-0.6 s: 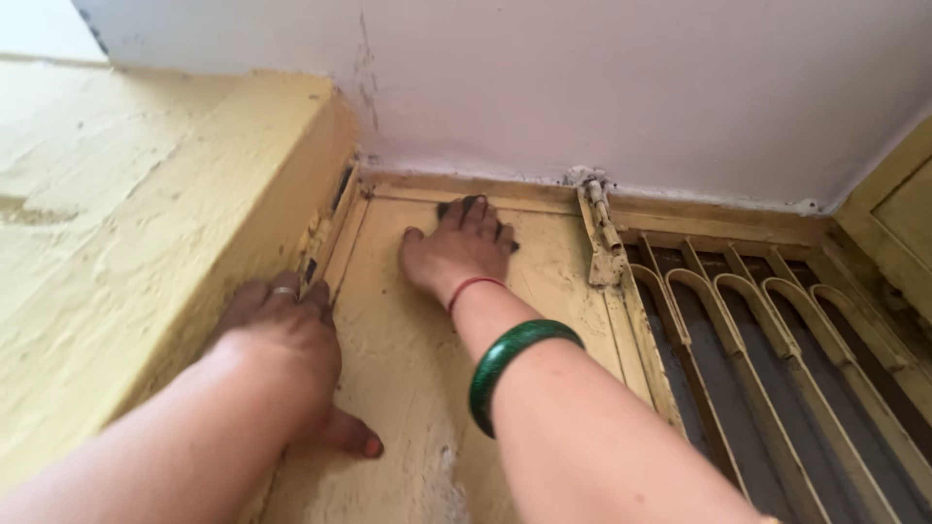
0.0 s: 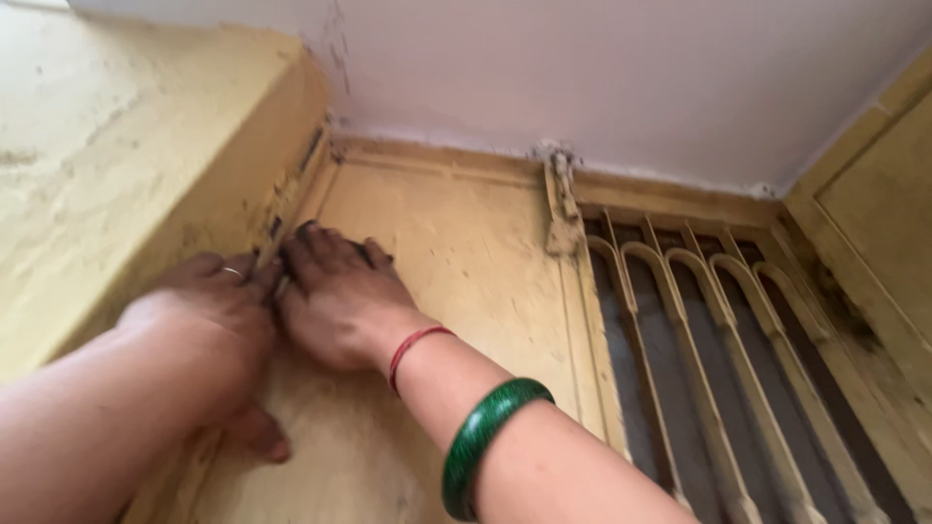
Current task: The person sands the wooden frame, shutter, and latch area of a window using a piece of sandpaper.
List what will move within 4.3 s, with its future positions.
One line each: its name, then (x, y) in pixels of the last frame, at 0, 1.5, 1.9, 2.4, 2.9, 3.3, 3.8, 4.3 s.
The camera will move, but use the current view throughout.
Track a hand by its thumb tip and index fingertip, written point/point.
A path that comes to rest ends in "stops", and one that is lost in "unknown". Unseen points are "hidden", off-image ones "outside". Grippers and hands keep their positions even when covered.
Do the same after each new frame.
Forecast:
dark piece of sandpaper: (329, 243) (512, 284) (467, 236) (473, 186) (342, 165) (524, 201) (290, 421) (397, 370)
left hand: (267, 465)/(246, 313) (377, 480)/(347, 297) (339, 420)/(312, 273) (353, 380)/(302, 238) (365, 378)/(293, 267) (344, 381)/(300, 219) (305, 340)/(242, 308) (303, 439)/(272, 406)
right hand: (284, 286)/(294, 234) (468, 371)/(476, 281) (436, 287)/(425, 234) (431, 211)/(459, 167) (304, 196)/(333, 150) (465, 227)/(504, 183) outside/(182, 441) (369, 488)/(391, 368)

